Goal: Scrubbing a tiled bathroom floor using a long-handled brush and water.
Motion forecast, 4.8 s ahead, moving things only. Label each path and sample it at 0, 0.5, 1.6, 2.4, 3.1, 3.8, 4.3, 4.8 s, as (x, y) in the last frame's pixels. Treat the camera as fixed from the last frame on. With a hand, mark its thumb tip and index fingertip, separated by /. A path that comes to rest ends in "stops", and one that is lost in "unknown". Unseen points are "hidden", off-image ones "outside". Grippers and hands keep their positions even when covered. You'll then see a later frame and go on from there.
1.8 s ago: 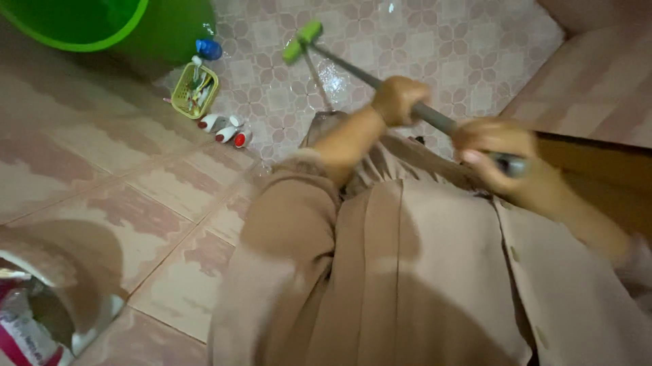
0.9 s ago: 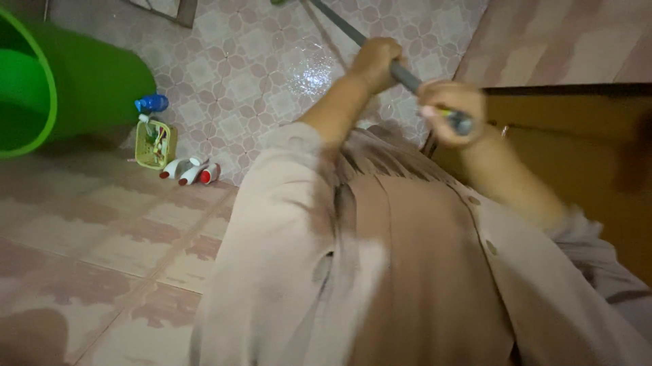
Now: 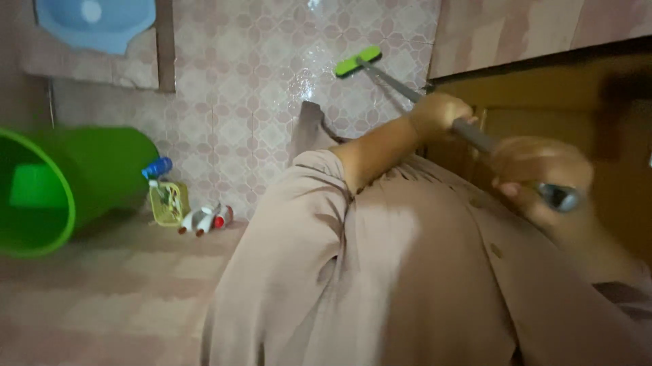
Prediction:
long-handled green scrub brush: (410, 94) (393, 49) outside outside outside outside (213, 85) (253, 118)
left hand: (468, 126)/(467, 121) (428, 99)/(431, 94) (355, 29)/(350, 33) outside outside outside (253, 49)/(251, 53) (284, 55)/(278, 48)
right hand: (499, 184)/(508, 183) (470, 128)/(468, 128) (365, 37)/(367, 47) outside outside outside (262, 21)/(268, 17) (294, 9)/(298, 7)

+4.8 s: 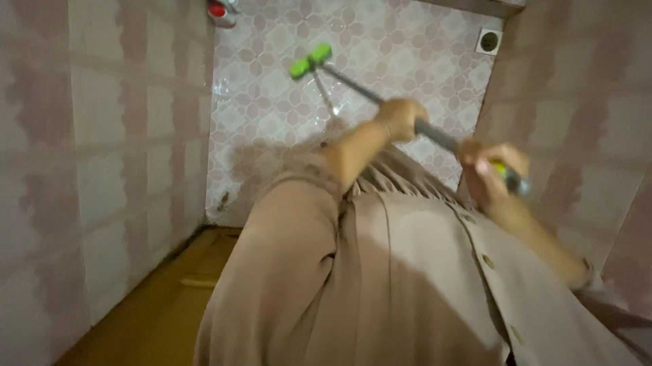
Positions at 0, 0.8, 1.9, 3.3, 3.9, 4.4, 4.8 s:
long-handled green scrub brush: (374, 99) (298, 98) (372, 148) (461, 163) (387, 159) (277, 212) (321, 201)
left hand: (417, 131)/(423, 126) (352, 108)/(351, 105) (428, 145)/(427, 139) (511, 161)/(505, 158) (450, 141)/(444, 137) (326, 176)/(322, 174) (368, 159)/(363, 157)
right hand: (481, 165)/(479, 166) (389, 127)/(392, 132) (518, 170)/(513, 175) outside/(649, 217) (546, 173)/(545, 173) (367, 222)/(368, 220) (409, 208)/(404, 206)

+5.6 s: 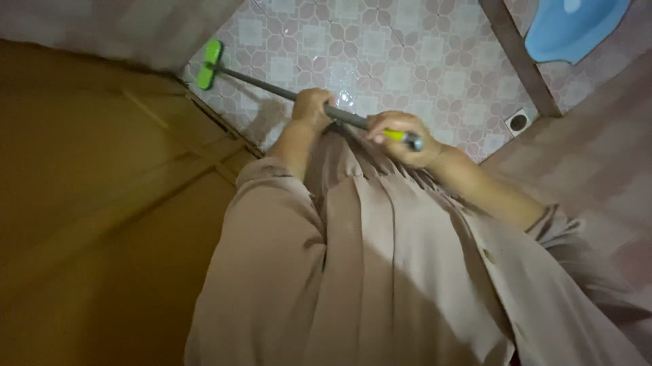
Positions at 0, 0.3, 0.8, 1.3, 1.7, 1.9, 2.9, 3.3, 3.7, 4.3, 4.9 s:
long-handled green scrub brush: (289, 96) (367, 103) (373, 51) (442, 109) (484, 150) (502, 200) (541, 155) (538, 187) (548, 184) (509, 98) (530, 29)
left hand: (339, 111)/(335, 106) (420, 101)/(421, 112) (400, 88)/(398, 83) (454, 151)/(459, 147) (487, 195)/(485, 188) (496, 239)/(500, 238) (495, 193)/(495, 191) (482, 227)/(493, 228) (491, 227)/(496, 233) (483, 148)/(479, 144) (524, 89)/(526, 87)
right hand: (392, 141)/(383, 141) (500, 141)/(492, 145) (444, 128)/(439, 130) (508, 209)/(506, 208) (561, 247)/(554, 245) (585, 314)/(583, 307) (558, 245)/(551, 248) (572, 290)/(558, 290) (526, 267)/(515, 265) (528, 208)/(524, 209) (591, 130)/(584, 132)

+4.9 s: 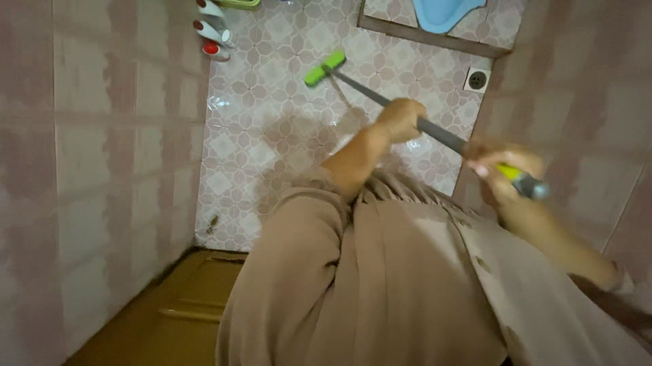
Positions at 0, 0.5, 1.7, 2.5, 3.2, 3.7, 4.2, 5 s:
long-handled green scrub brush: (381, 101) (404, 87) (369, 96) (336, 142) (312, 151) (278, 160) (319, 181) (287, 198)
left hand: (420, 128)/(421, 125) (461, 112)/(446, 100) (404, 100)/(395, 96) (380, 127)/(376, 125) (359, 129)/(355, 129) (324, 137)/(317, 136) (370, 152)/(368, 152) (334, 161)/(331, 158)
right hand: (480, 164)/(478, 165) (503, 116)/(497, 120) (450, 120)/(445, 121) (423, 156)/(421, 154) (393, 163)/(395, 161) (350, 172)/(349, 171) (412, 197)/(415, 196) (365, 208)/(368, 203)

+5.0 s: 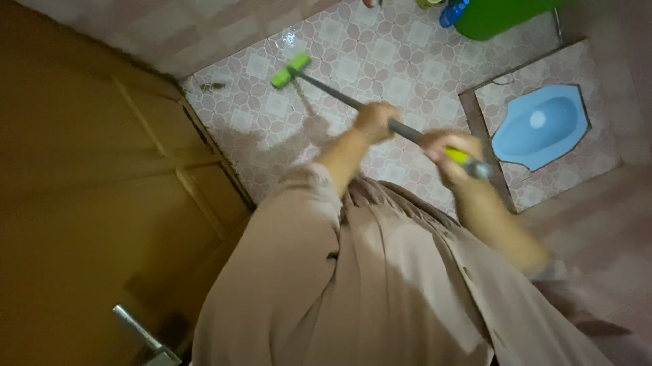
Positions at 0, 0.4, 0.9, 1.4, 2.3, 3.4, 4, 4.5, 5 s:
long-handled green scrub brush: (354, 104) (360, 122) (292, 98) (304, 109) (317, 165) (320, 196) (269, 149) (275, 139) (370, 182)
left hand: (395, 128)/(396, 123) (408, 145)/(406, 143) (336, 116)/(333, 116) (354, 127)/(351, 125) (348, 176)/(346, 170) (376, 209)/(373, 203) (316, 162)/(311, 152) (321, 156)/(316, 154) (395, 208)/(398, 205)
right hand: (433, 155)/(433, 156) (456, 173)/(457, 177) (352, 146)/(351, 149) (384, 162)/(378, 159) (395, 233)/(386, 227) (419, 276)/(425, 279) (342, 205)/(341, 206) (327, 209)/(326, 211) (421, 279)/(424, 279)

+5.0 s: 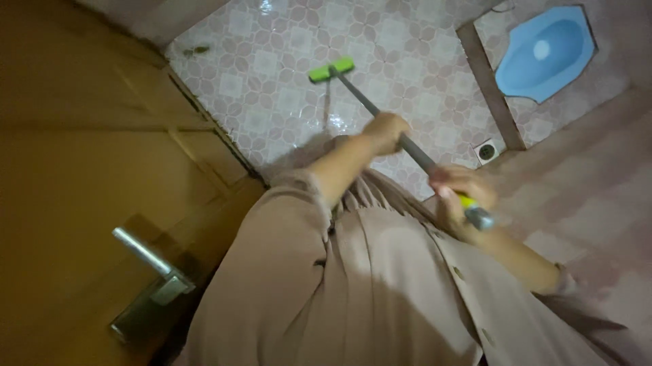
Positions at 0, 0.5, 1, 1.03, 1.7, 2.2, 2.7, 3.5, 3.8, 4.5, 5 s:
long-handled green scrub brush: (372, 109) (396, 95) (420, 54) (422, 51) (460, 50) (474, 79) (477, 91) (485, 177) (514, 156) (511, 198) (491, 208)
left hand: (400, 145)/(404, 140) (433, 130)/(427, 129) (423, 90)/(425, 82) (427, 92)/(429, 83) (446, 97)/(456, 85) (469, 136)/(472, 134) (459, 151)/(462, 150) (447, 218)/(450, 222) (469, 193)/(470, 193) (469, 225)/(471, 226) (450, 247)/(454, 251)
right hand: (437, 186)/(441, 188) (461, 159)/(459, 162) (451, 116)/(448, 117) (458, 119)/(455, 120) (485, 115)/(480, 115) (515, 149)/(507, 155) (512, 168)/(506, 173) (508, 262)/(501, 264) (500, 231)/(496, 226) (488, 272)/(479, 273) (492, 318)/(482, 315)

